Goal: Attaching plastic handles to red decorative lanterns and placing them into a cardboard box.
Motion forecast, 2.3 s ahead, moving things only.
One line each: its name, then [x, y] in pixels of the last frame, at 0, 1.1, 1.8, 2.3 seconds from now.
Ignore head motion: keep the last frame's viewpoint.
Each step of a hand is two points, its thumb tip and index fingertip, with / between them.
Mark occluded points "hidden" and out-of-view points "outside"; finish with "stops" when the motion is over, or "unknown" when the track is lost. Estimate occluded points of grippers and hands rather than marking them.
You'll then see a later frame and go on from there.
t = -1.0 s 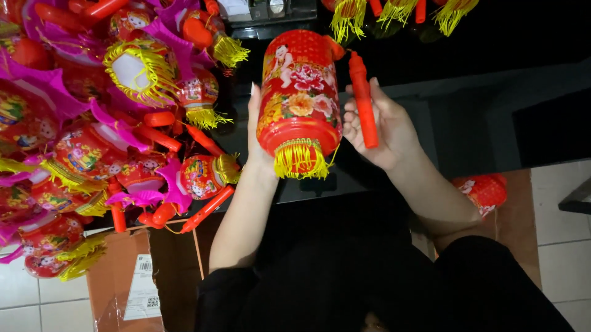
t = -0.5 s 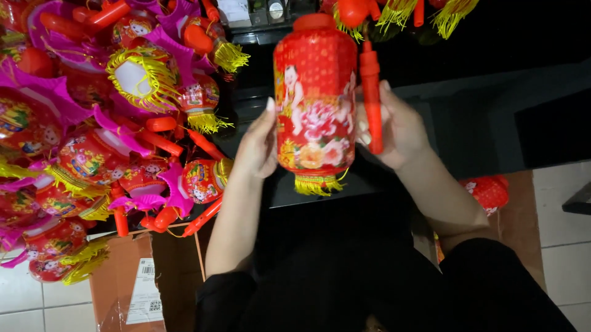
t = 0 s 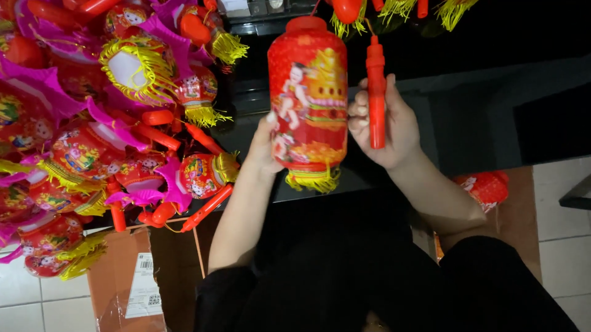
red cylindrical floral lantern with yellow fringe: [308, 100] [325, 156] [273, 97] [270, 106]
red plastic lantern handle: [376, 94] [382, 143] [349, 91] [349, 90]
left hand: [277, 110]/[300, 111] [302, 166]/[310, 182] [287, 99]/[250, 78] [475, 218]/[495, 203]
right hand: [387, 79]/[362, 88] [380, 179]/[375, 176] [345, 80]/[336, 79] [347, 79]/[335, 82]

